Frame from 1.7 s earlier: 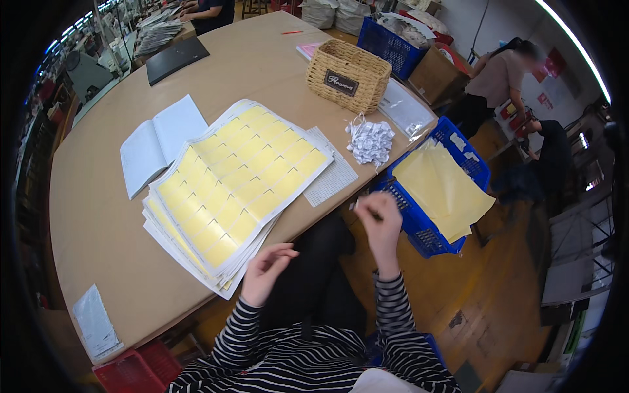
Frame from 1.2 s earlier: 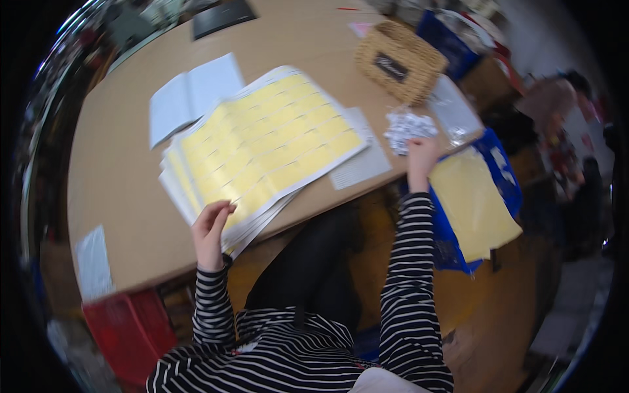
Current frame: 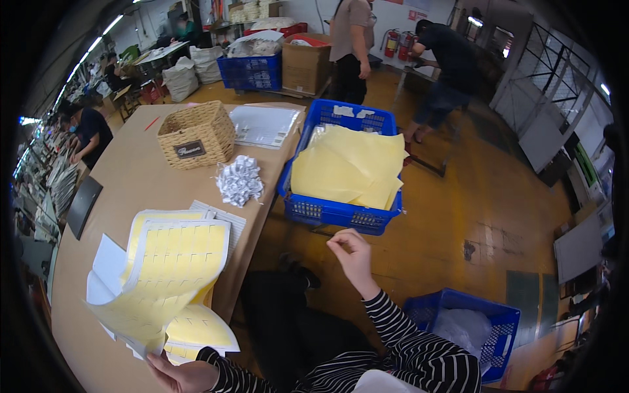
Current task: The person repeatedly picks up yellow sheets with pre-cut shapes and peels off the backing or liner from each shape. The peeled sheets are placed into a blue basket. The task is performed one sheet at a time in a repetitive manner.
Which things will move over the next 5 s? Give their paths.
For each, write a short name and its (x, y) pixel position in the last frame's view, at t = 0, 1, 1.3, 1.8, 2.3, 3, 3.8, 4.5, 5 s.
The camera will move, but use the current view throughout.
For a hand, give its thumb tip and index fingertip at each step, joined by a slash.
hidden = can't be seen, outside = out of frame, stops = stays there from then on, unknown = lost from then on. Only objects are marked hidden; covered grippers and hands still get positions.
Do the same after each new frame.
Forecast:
yellow pre-cut sheet: (162, 285) (333, 271) (338, 280) (304, 294) (311, 292) (331, 267) (365, 258) (365, 258) hidden
yellow pre-cut sheet: (197, 329) (282, 283) hidden hidden hidden hidden (335, 278) (335, 278) hidden
left hand: (147, 357)/(142, 349) (351, 349)/(350, 344) (289, 309)/(290, 308) (263, 325)/(264, 323) (273, 330)/(272, 326) (326, 317)/(323, 310) (254, 326)/(258, 326) (251, 314)/(261, 326) (248, 328)/(258, 342)
right hand: (330, 243)/(334, 242) (369, 337)/(376, 326) (320, 313)/(319, 309) (277, 328)/(272, 321) (280, 329)/(280, 327) (330, 317)/(329, 316) (339, 308)/(339, 304) (351, 299)/(353, 299) (343, 290)/(348, 284)

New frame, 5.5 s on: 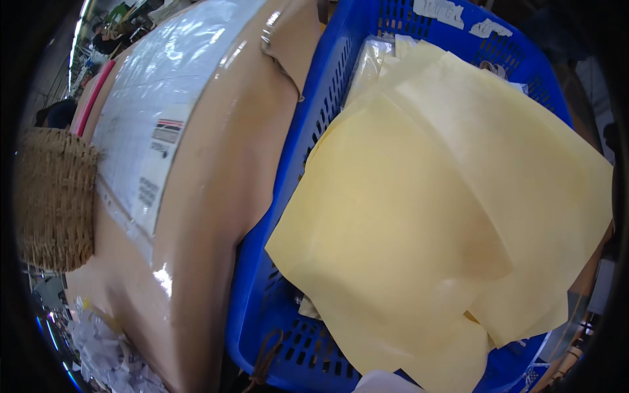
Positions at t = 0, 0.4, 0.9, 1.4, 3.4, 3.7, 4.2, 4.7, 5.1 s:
yellow pre-cut sheet: hidden hidden (407, 335) hidden outside outside outside outside outside
left hand: outside (254, 392)/outside (299, 392)/(266, 381) outside outside outside outside outside outside
right hand: (379, 275)/(386, 267) (384, 278)/(391, 273) (416, 319)/(420, 315) outside outside outside outside outside outside

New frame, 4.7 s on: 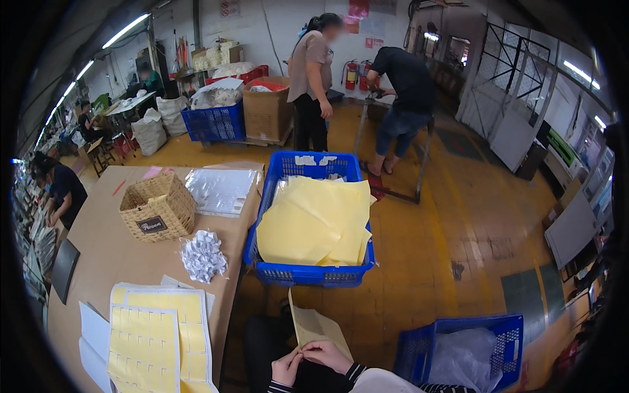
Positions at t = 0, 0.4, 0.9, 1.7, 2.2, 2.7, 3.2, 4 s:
yellow pre-cut sheet: (314, 329) (317, 338) (326, 334) (345, 357) (324, 348) (289, 330) (284, 336) (286, 346)
white liner strip: hidden (297, 352) (292, 355) (295, 356) (289, 360) (287, 356) (288, 349) (329, 321)
left hand: (301, 355)/(298, 346) (296, 357)/(293, 347) (292, 360)/(289, 347) (288, 362)/(289, 358) (278, 361)/(279, 355) (285, 362)/(283, 355) (279, 363)/(279, 362) (262, 385)/(261, 390)
right hand: (305, 353)/(301, 354) (299, 353)/(297, 355) (293, 359)/(296, 356) (301, 352)/(299, 350) (286, 365)/(284, 351) (286, 360)/(281, 349) (290, 346)/(288, 344) (345, 312)/(343, 309)

